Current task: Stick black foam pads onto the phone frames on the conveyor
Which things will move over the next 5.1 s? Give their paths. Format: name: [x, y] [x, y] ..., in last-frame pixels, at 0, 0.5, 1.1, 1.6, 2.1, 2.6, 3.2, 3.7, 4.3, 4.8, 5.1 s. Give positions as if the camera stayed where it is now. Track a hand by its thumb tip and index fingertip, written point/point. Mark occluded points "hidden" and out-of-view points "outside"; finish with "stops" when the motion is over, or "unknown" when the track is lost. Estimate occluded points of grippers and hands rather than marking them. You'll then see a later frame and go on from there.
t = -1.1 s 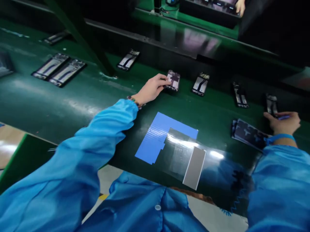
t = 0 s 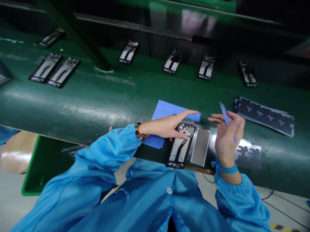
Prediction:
blue plastic tweezers: [228, 121] [221, 133] [191, 135] [212, 137] [222, 141] [239, 142] [232, 138] [208, 174] [200, 173] [248, 166] [274, 173]
black and silver phone frame: [181, 146] [186, 143] [186, 143] [186, 145] [186, 144] [185, 144] [185, 144] [186, 142] stops
left hand: [188, 136]/[199, 113] [180, 122]/[183, 121] [171, 123]/[175, 124] [184, 132]/[187, 129] [185, 133]/[187, 130] [197, 139]/[198, 136] [201, 143]/[203, 135] [176, 165]/[174, 162] [174, 162]/[174, 163] [199, 171]/[197, 164] [227, 177]/[229, 162]
right hand: [238, 118]/[229, 114] [215, 128]/[214, 120] [184, 131]/[195, 136] [203, 132]/[213, 138] [213, 135]/[224, 142] [229, 137]/[240, 143] [225, 133]/[236, 139] [198, 168]/[210, 177] [189, 167]/[198, 175] [244, 158]/[251, 165] [264, 164]/[277, 174]

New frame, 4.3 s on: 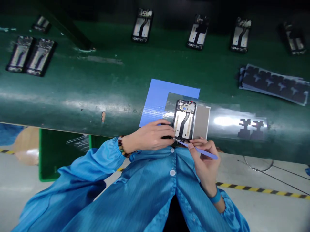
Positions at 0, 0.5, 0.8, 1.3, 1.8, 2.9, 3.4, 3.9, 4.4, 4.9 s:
blue plastic tweezers: [199, 150] [250, 139] [278, 144] [284, 138] [217, 122] [269, 112] [279, 45] [256, 72] [223, 109] [212, 89]
black and silver phone frame: [184, 122] [184, 121] [184, 121] [184, 121] [183, 122] [181, 120] [177, 120] [135, 17] [146, 12] [146, 12]
black and silver phone frame: [241, 35] [241, 35] [241, 35] [241, 35] [241, 35] [241, 35] [264, 30] [296, 34] [177, 116] [177, 126]
black foam pad: [245, 128] [245, 128] [245, 128] [248, 121] [187, 110] [182, 109] [175, 106] [134, 8] outside outside
left hand: [172, 142]/[173, 144] [198, 148]/[196, 142] [227, 152]/[230, 138] [216, 132]/[220, 123] [181, 111]/[189, 104] [180, 115]/[191, 109] [173, 137]/[185, 138] [137, 36]/[139, 26] [189, 106]/[191, 93] [182, 110]/[188, 103]
right hand: [188, 145]/[197, 152] [246, 131]/[254, 138] [268, 136]/[281, 145] [276, 130]/[288, 141] [210, 116]/[220, 125] [267, 109]/[267, 111] [261, 55]/[280, 42] [295, 50]/outside [206, 110]/[207, 104] [209, 96]/[205, 88]

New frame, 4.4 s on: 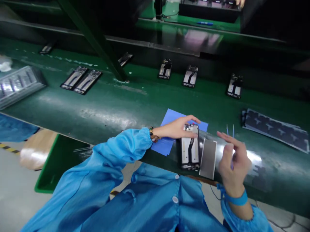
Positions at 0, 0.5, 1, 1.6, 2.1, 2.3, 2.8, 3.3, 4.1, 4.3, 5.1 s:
blue plastic tweezers: [231, 147] [220, 127] [211, 143] [211, 143] [214, 147] [214, 146] [220, 150] [247, 153] [240, 150] [239, 148] [205, 186]
black and silver phone frame: [190, 147] [188, 156] [187, 154] [187, 154] [188, 156] [188, 156] [188, 156] [187, 155] [187, 155] [187, 155] [189, 154]
left hand: [200, 138]/[202, 126] [192, 139]/[198, 134] [183, 128]/[191, 132] [184, 128]/[192, 132] [190, 138]/[193, 141] [190, 142]/[192, 142] [189, 143]/[189, 145] [206, 160]/[207, 151] [206, 159]/[206, 150] [206, 159]/[206, 150] [178, 177]/[175, 176]
right hand: [215, 145]/[216, 139] [218, 132]/[214, 124] [199, 139]/[202, 139] [201, 138]/[209, 143] [204, 141]/[212, 146] [204, 141]/[212, 147] [207, 142]/[214, 149] [232, 146]/[243, 153] [228, 143]/[236, 148] [228, 144]/[235, 147] [194, 179]/[203, 189]

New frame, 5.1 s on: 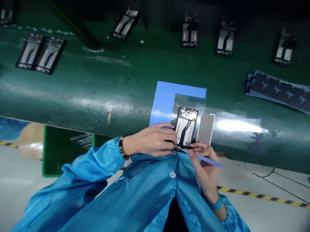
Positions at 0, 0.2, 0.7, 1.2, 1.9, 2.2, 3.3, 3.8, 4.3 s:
blue plastic tweezers: [201, 157] [199, 157] [224, 152] [277, 148] [309, 159] [250, 144] [215, 133] [233, 135] [286, 64]
black and silver phone frame: [186, 130] [185, 129] [185, 129] [185, 127] [185, 127] [184, 131] [184, 131] [184, 131] [186, 137]
black foam pad: [256, 142] [256, 142] [256, 142] [261, 140] [267, 138] [218, 131] [188, 121] [187, 122] [190, 127]
left hand: [174, 152]/[171, 151] [173, 150]/[171, 151] [174, 150]/[172, 151] [217, 166]/[218, 154] [233, 159]/[241, 146] [190, 118]/[192, 112] [183, 118]/[188, 113] [182, 119]/[192, 116] [177, 153]/[186, 154]
right hand: [191, 152]/[199, 159] [188, 152]/[195, 158] [209, 144]/[218, 151] [265, 140]/[269, 145] [295, 147]/[309, 161] [239, 135]/[249, 145] [204, 124]/[213, 134] [224, 124]/[229, 130] [268, 61]/[276, 62]

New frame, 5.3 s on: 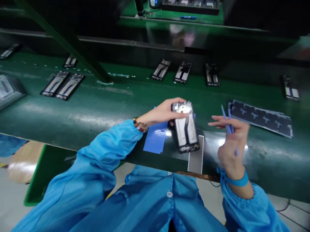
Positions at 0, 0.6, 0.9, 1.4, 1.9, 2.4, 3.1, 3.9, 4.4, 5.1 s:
blue plastic tweezers: [229, 129] [218, 121] [217, 123] [220, 137] [202, 142] [229, 146] [230, 143] [228, 143] [227, 142] [213, 170]
black and silver phone frame: [185, 127] [178, 151] [178, 151] [179, 150] stops
left hand: [190, 117]/[190, 106] [195, 145]/[195, 132] [196, 147]/[195, 132] [185, 140]/[187, 131] [180, 138]/[184, 134] [179, 137]/[180, 137] [197, 153]/[198, 143] [198, 155]/[200, 143] [198, 154]/[201, 143] [172, 173]/[181, 149]
right hand: [223, 130]/[218, 122] [209, 118]/[212, 119] [208, 119]/[215, 122] [211, 131]/[218, 135] [194, 137]/[201, 142] [220, 140]/[227, 144] [219, 139]/[229, 144] [218, 138]/[227, 142] [218, 137]/[225, 141] [201, 163]/[212, 172]

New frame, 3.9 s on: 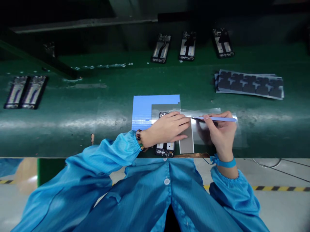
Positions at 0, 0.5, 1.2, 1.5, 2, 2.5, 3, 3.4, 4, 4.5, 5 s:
blue plastic tweezers: [216, 119] [214, 118] [201, 149] [182, 160] [183, 160] [254, 81] [249, 89] [281, 100] [227, 140] [239, 139] [251, 133]
clear sheet of black foam pads: [250, 85] [250, 85] [250, 85] [250, 85] [250, 85] [249, 85] [250, 84] [270, 108] [225, 129] stops
left hand: [188, 137]/[189, 125] [187, 136]/[189, 124] [162, 159]/[169, 135] [157, 159]/[157, 156] [157, 157]/[159, 155] [158, 157]/[160, 156] [158, 159]/[159, 156] [157, 148]/[160, 145] [165, 128]/[168, 123] [167, 124]/[170, 119] [165, 123]/[170, 116]
right hand: [205, 116]/[214, 118] [204, 115]/[213, 118] [189, 145]/[200, 151] [171, 156]/[180, 162] [176, 154]/[182, 157] [237, 84]/[244, 78] [239, 89]/[236, 85] [248, 105]/[254, 92] [219, 139]/[215, 128] [234, 135]/[240, 123] [239, 126]/[239, 119]

